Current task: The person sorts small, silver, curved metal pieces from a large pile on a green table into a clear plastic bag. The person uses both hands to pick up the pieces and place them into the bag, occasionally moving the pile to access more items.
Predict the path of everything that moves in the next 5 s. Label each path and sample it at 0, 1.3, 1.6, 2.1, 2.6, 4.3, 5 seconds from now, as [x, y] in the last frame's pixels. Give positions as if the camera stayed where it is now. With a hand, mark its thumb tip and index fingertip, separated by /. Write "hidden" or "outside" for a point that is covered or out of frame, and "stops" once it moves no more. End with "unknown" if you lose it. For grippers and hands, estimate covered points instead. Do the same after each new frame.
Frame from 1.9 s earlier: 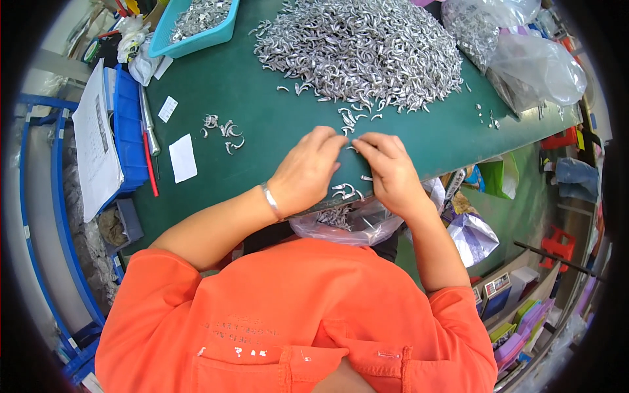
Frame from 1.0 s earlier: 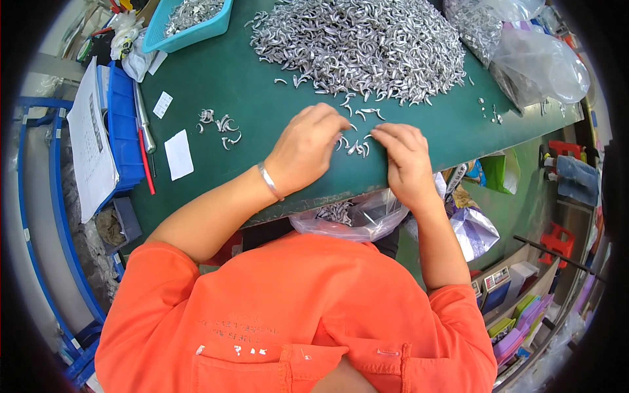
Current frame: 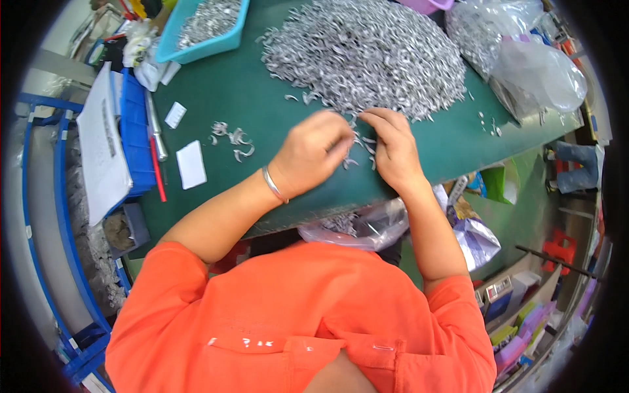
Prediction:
bunch of small curved silver metal pieces: [362, 145] [347, 148] [347, 148] [343, 148] [342, 147] hidden hidden
left hand: [342, 133]/[344, 130] [334, 187]/[336, 174] [332, 191]/[337, 182] [330, 172]/[334, 157] [329, 183]/[336, 171] [327, 139]/[340, 119] [315, 257]/[316, 242]
right hand: [380, 138]/[363, 117] [384, 162]/[383, 155] [374, 202]/[371, 192] [368, 179]/[368, 171] [363, 205]/[359, 196] [371, 139]/[356, 122] [370, 189]/[368, 181]

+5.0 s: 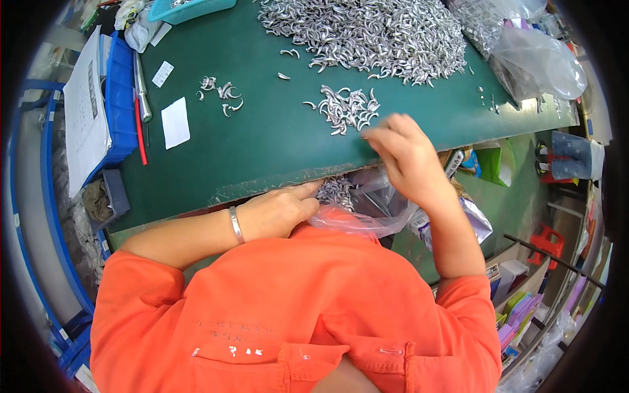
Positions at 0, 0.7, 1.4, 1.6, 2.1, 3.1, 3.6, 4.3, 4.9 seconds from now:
bunch of small curved silver metal pieces: [346, 108] [346, 108] [358, 101] [360, 102] [358, 109] [343, 117] [335, 114] [355, 115] [355, 115]
left hand: [306, 226]/[308, 210] [339, 136]/[340, 133] [342, 123]/[351, 118] [347, 123]/[351, 120] [330, 105]/[332, 98] [314, 122]/[313, 111] [310, 110]/[311, 103] [227, 83]/[225, 80] [338, 149]/[343, 143]
right hand: [368, 152]/[366, 143] [368, 138]/[371, 131] [359, 127]/[359, 120] [363, 127]/[364, 120] [389, 129]/[378, 112] [380, 129]/[367, 114] [357, 120]/[354, 110] [394, 137]/[389, 127] [375, 142]/[376, 133]

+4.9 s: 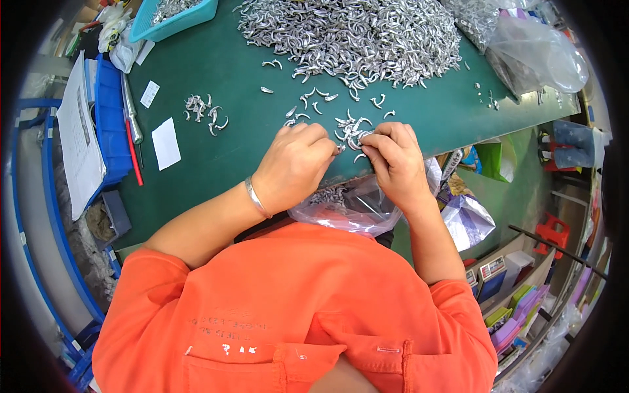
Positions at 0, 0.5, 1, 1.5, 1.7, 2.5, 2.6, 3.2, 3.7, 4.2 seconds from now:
left hand: [328, 158]/[332, 152] [348, 160]/[352, 148] [160, 14]/[162, 3] [335, 158]/[340, 154] [327, 161]/[334, 160] [331, 172]/[338, 160] [332, 182]/[342, 171] [334, 202]/[338, 198] [339, 153]/[342, 148] [335, 137]/[338, 133]
right hand: [366, 148]/[366, 140] [367, 160]/[367, 156] [359, 150]/[361, 145] [386, 150]/[387, 143] [379, 155]/[381, 149] [359, 163]/[356, 155] [358, 160]/[356, 152] [361, 173]/[363, 167] [366, 173]/[364, 165] [361, 148]/[361, 141]

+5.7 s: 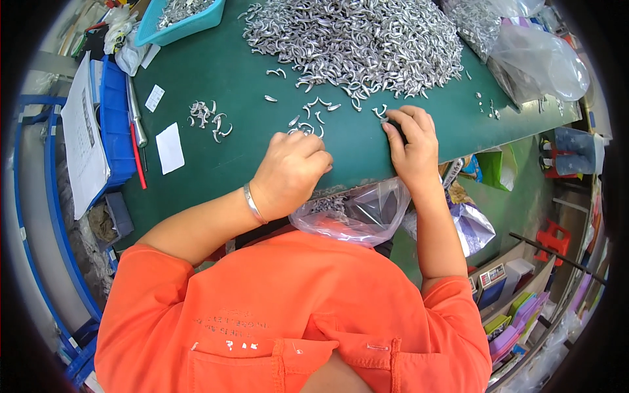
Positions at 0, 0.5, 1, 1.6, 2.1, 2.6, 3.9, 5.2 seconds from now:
left hand: [319, 169]/[324, 162] [343, 171]/[351, 167] [319, 132]/[327, 125] [343, 171]/[353, 151] [341, 161]/[356, 144] [337, 140]/[346, 133] [304, 160]/[310, 147] [280, 98]/[278, 90]
right hand: [384, 131]/[386, 122] [368, 125]/[362, 109] [389, 138]/[381, 126] [371, 155]/[369, 145] [372, 153]/[372, 145] [362, 155]/[362, 147] [361, 142]/[357, 129] [368, 158]/[364, 142]

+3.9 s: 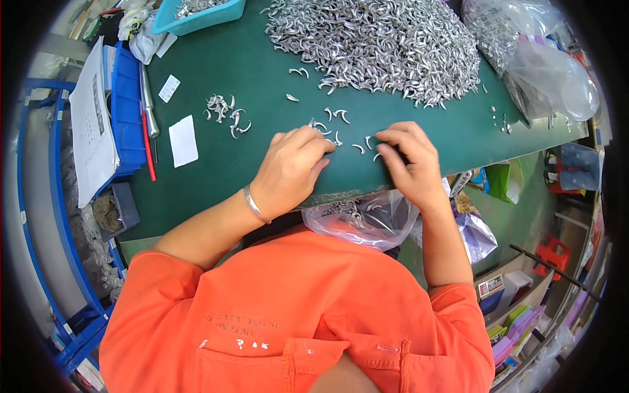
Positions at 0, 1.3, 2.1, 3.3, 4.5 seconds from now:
left hand: [322, 162]/[330, 149] [303, 97]/[302, 89] [341, 163]/[351, 158] [315, 153]/[317, 149] [310, 155]/[312, 132]
right hand: [380, 148]/[377, 135] [385, 164]/[384, 148] [387, 162]/[388, 155] [357, 154]/[353, 140] [347, 139]/[320, 122]

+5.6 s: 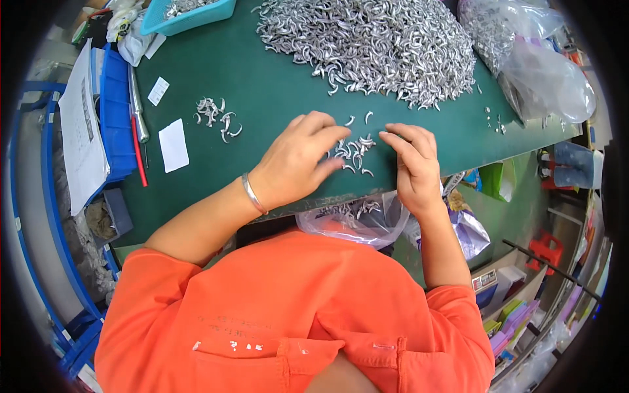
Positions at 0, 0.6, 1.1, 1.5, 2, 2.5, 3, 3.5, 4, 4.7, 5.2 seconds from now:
bunch of small curved silver metal pieces: [354, 152] [353, 141] [350, 135] [345, 135] [359, 144] [344, 133] stops
left hand: [327, 151]/[343, 136] [334, 169]/[339, 161] [344, 163]/[352, 150] [241, 108]/[241, 104] [343, 146]/[350, 137] [323, 166]/[330, 160] [344, 205]/[348, 197] [352, 189]/[360, 181] [356, 220]/[360, 219] [285, 23]/[281, 19] [314, 88]/[315, 81]
right hand: [394, 156]/[378, 138] [366, 174]/[369, 165] [362, 160]/[364, 153] [371, 144]/[369, 133] [378, 149]/[371, 137] [394, 175]/[394, 165] [356, 194]/[357, 182] [375, 187]/[375, 178] [398, 162]/[398, 148] [380, 126]/[375, 110] [363, 155]/[361, 144]

